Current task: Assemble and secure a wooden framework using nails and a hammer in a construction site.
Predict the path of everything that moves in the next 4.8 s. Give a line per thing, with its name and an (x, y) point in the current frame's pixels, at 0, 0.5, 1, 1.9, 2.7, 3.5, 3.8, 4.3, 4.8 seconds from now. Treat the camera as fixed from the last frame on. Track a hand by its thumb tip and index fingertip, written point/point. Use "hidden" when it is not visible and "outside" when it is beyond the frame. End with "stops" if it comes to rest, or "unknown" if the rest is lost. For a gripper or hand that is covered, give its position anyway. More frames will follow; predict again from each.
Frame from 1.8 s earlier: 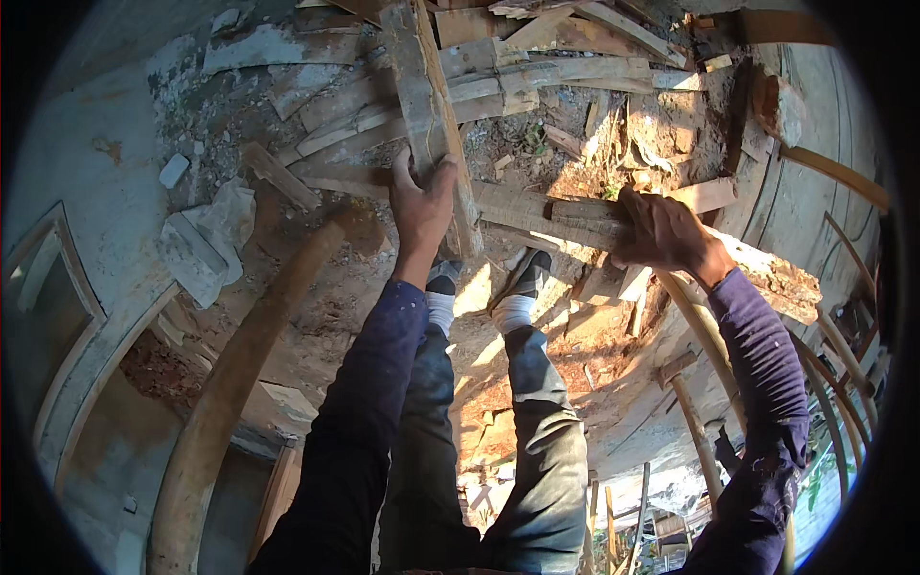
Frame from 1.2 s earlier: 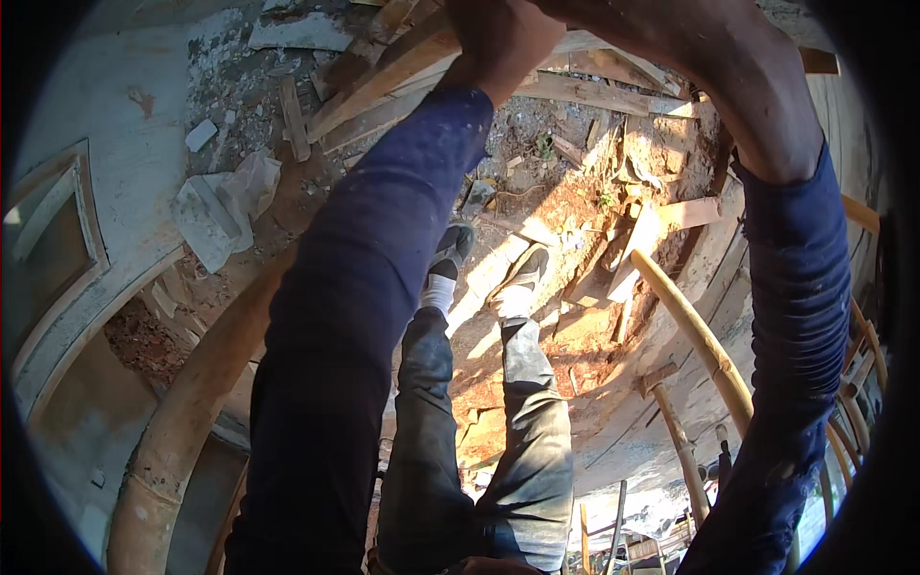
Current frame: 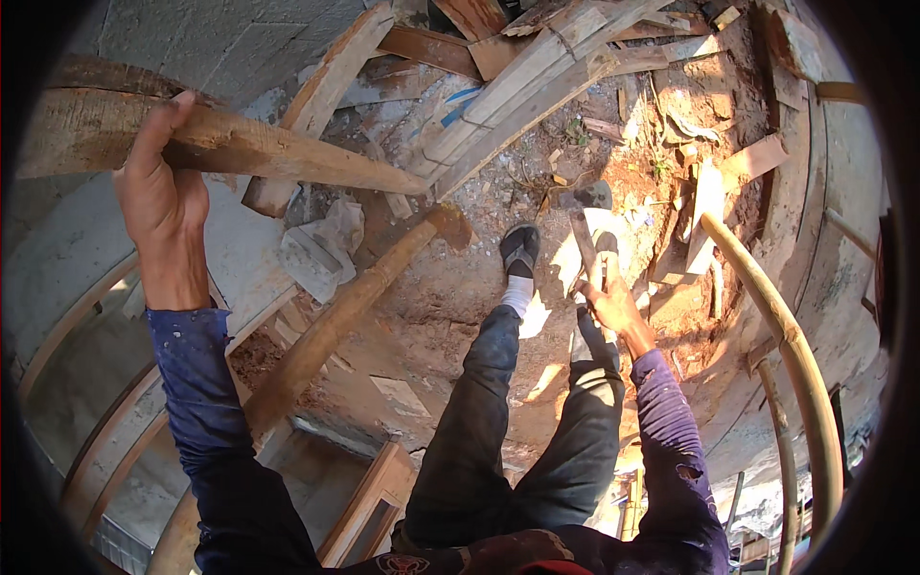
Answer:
long wooden beam with a rotten end: (216, 141) (178, 144) (188, 153) (256, 78) (287, 147) (269, 151) (276, 137) (293, 140) (332, 203)
hammer with a wooden handle: (585, 244) (604, 237) (438, 168) (613, 279) (574, 107) (630, 149) (477, 249) (467, 235) (418, 252)
left hand: (178, 106)/(170, 104) (236, 116)/(198, 95) (241, 124)/(209, 101) (285, 26)/(262, 28) (247, 100)/(241, 94) (179, 126)/(184, 107) (183, 85)/(191, 74) (194, 106)/(203, 85) (257, 125)/(267, 113)
right hand: (587, 288)/(600, 268) (593, 288)/(597, 270) (469, 195)/(478, 196) (526, 309)/(529, 309) (599, 146)/(611, 142) (605, 187)/(606, 204) (491, 260)/(496, 266) (524, 245)/(518, 252) (424, 278)/(431, 284)

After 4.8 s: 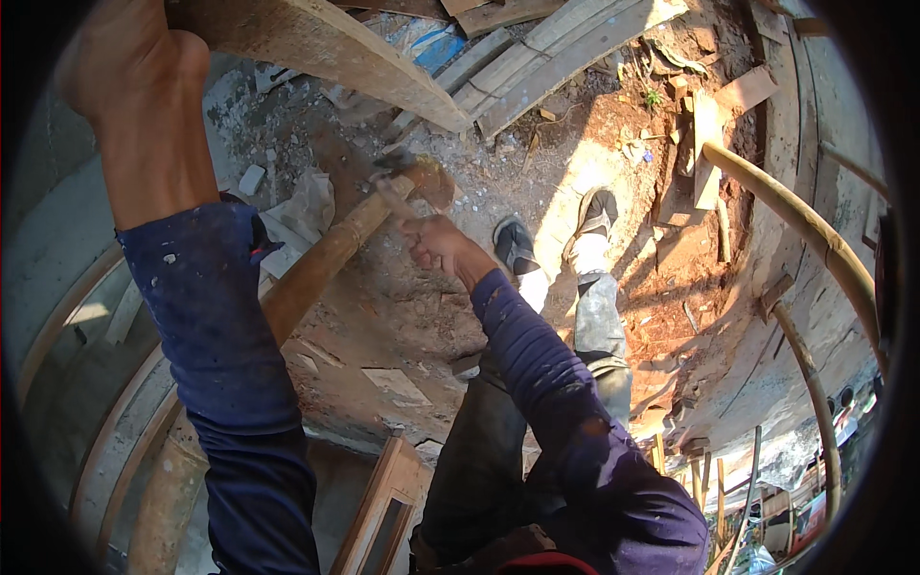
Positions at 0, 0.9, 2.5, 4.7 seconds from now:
long wooden beam with a rotten end: (259, 26) outside outside (731, 67)
hammer with a wooden handle: (397, 201) (608, 237) (643, 273) (572, 257)
right hand: (406, 230)/(416, 238) (590, 270)/(588, 274) (623, 312)/(633, 304) (539, 280)/(529, 275)

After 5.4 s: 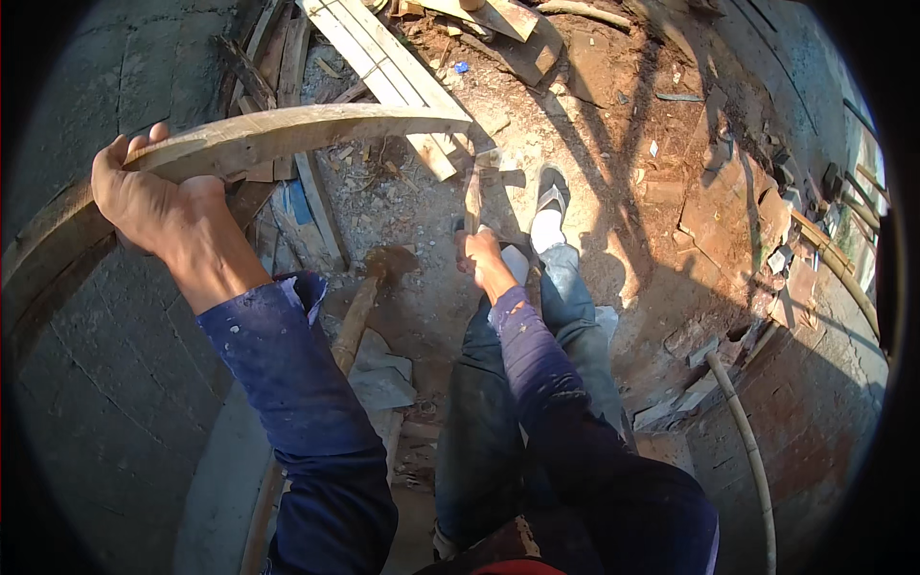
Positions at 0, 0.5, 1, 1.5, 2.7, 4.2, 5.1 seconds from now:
long wooden beam with a rotten end: (194, 152) (145, 284) (256, 281) (299, 276) (481, 183) (514, 538) (521, 540)
hammer with a wooden handle: (473, 198) (591, 156) (560, 205) (629, 208) (668, 280) (393, 457) (402, 500)
left hand: (114, 146)/(121, 146) (67, 299)/(93, 301) (183, 288)/(198, 284) (234, 300)/(248, 292) (367, 243)/(424, 191) (540, 552)/(523, 545) (533, 542)/(536, 543)
right hand: (466, 238)/(473, 234) (571, 217)/(577, 222) (550, 241)/(553, 252) (611, 237)/(616, 249) (658, 317)/(637, 262) (426, 465)/(422, 466) (415, 499)/(413, 500)

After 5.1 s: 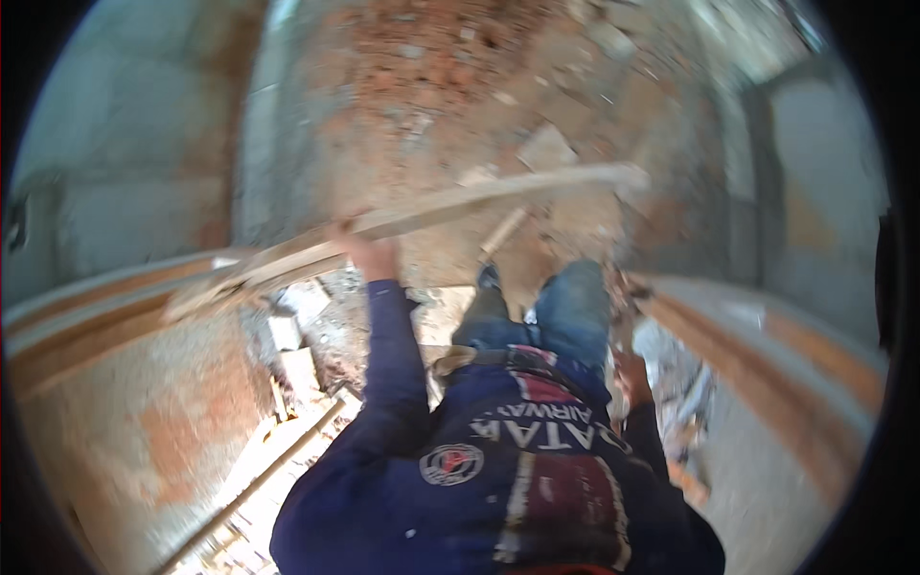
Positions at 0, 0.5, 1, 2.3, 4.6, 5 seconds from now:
long wooden beam with a rotten end: (395, 221) (531, 70) outside outside hidden hidden
hammer with a wooden handle: (627, 328) (687, 246) (736, 151) hidden hidden hidden
left hand: (360, 221)/(346, 216) (486, 54)/(480, 52) outside outside unknown
right hand: (611, 350)/(613, 357) (678, 266)/(681, 276) (725, 165)/(727, 167) (779, 7)/(780, 11) unknown

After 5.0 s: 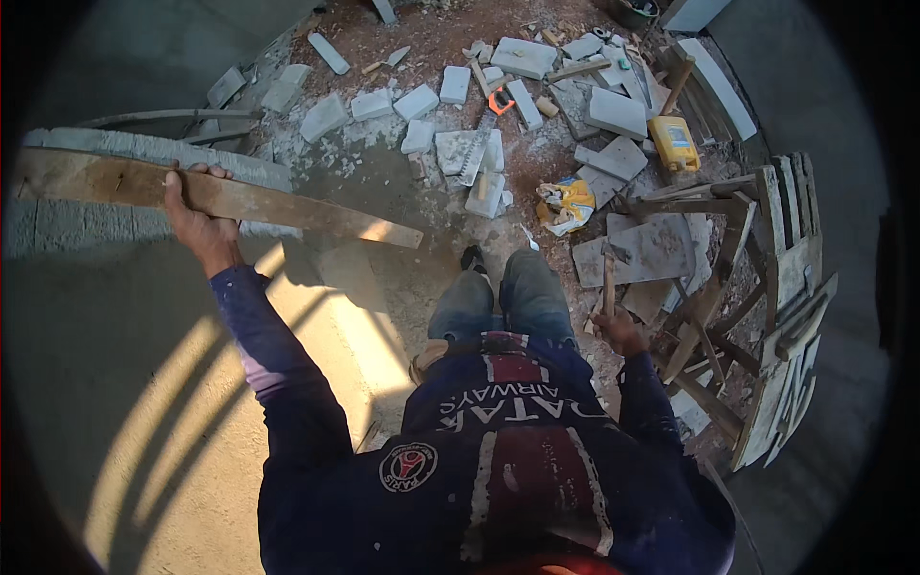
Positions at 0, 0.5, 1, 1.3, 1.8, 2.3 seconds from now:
long wooden beam with a rotten end: (216, 197) outside outside outside hidden hidden
hammer with a wooden handle: (608, 280) (608, 196) (614, 60) (590, 10) outside outside
left hand: (173, 174)/(183, 161) outside outside unknown
right hand: (592, 315)/(596, 316) (589, 219)/(593, 223) (603, 77)/(609, 83) (582, 14)/(582, 22) outside outside

